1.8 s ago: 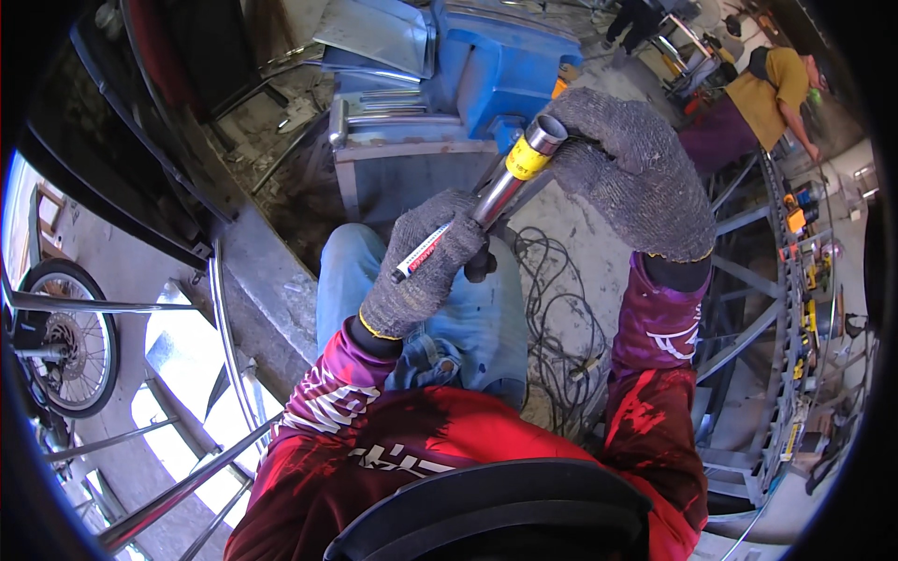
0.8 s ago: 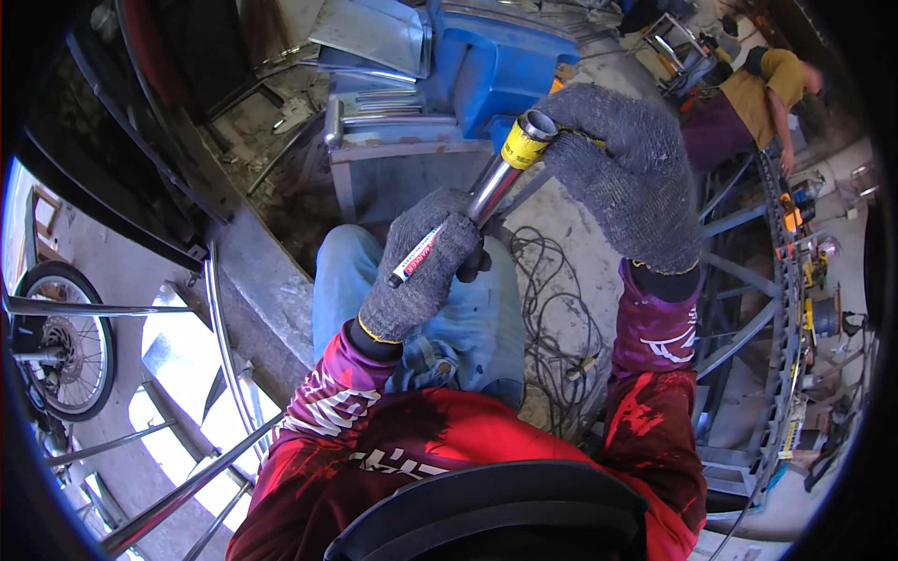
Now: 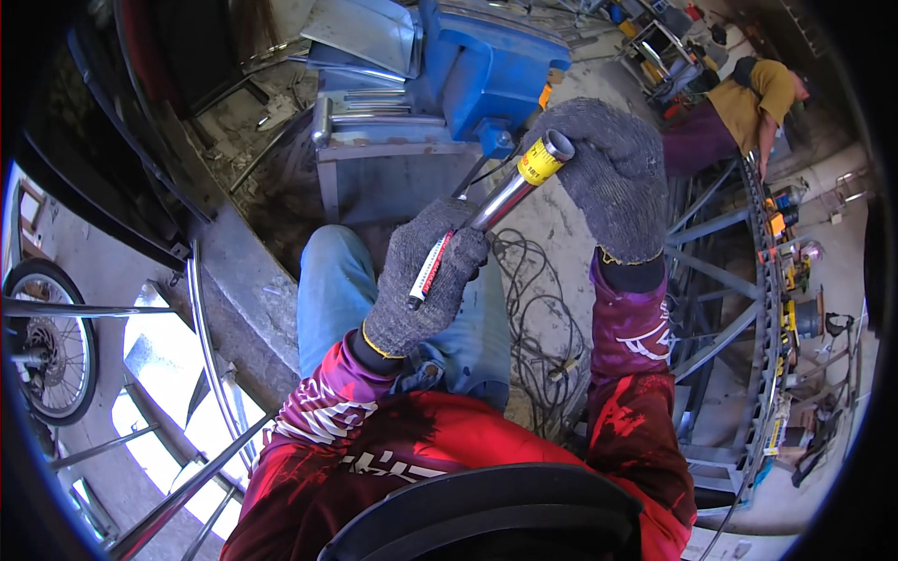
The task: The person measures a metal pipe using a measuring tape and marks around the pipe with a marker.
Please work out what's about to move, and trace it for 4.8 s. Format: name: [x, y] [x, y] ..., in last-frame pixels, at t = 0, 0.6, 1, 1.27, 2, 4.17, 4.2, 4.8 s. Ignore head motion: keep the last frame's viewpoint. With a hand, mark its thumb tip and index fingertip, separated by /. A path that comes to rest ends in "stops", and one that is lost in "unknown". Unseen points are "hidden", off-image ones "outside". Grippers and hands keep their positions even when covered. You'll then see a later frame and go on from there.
shiny metal pipe: [497, 206] [492, 202] [492, 202] [489, 200] [494, 204] [438, 201] [440, 200] [456, 202]
yellow measuring tape: [539, 163] [534, 159] [534, 157] [528, 153] [537, 159] [473, 137] [476, 136] [510, 145]
white and red marker: [431, 266] [427, 265] [430, 264] [426, 263] [426, 262] [378, 227] [380, 229] [396, 241]
left hand: [483, 239]/[477, 241] [481, 232]/[473, 242] [482, 240]/[473, 230] [484, 240]/[470, 227] [484, 239]/[479, 232] [422, 221]/[455, 224] [425, 222]/[456, 223] [445, 232]/[465, 215]
right hand: [555, 149]/[538, 131] [558, 148]/[539, 127] [558, 147]/[537, 124] [550, 156]/[536, 124] [555, 151]/[540, 127] [501, 135]/[487, 119] [504, 134]/[491, 119] [533, 157]/[511, 138]

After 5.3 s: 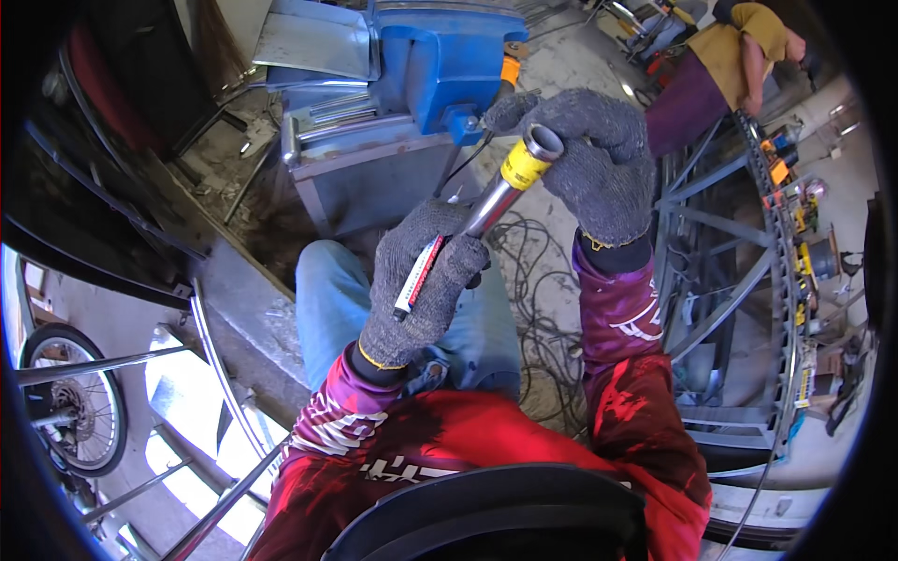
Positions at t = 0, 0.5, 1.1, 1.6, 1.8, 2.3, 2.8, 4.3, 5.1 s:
shiny metal pipe: [488, 212] [498, 221] [495, 218] [490, 218] [485, 215] [472, 209] [433, 195] [465, 102] [465, 142]
yellow measuring tape: [523, 165] [540, 172] [542, 166] [529, 169] [520, 166] [496, 160] [457, 127] [464, 120] [472, 120]
white and red marker: [420, 272] [434, 282] [435, 286] [428, 285] [423, 282] [410, 277] [291, 244] [431, 269] [389, 262]
left hand: [478, 246]/[472, 249] [497, 259]/[483, 241] [498, 252]/[475, 232] [489, 255]/[470, 240] unknown
right hand: [535, 164]/[525, 131] [558, 174]/[536, 133] [564, 163]/[536, 130] [544, 167]/[526, 136] [534, 160]/[519, 130] [520, 157]/[505, 126] [478, 123]/[483, 111] [480, 124]/[490, 121] [494, 118]/[495, 106]

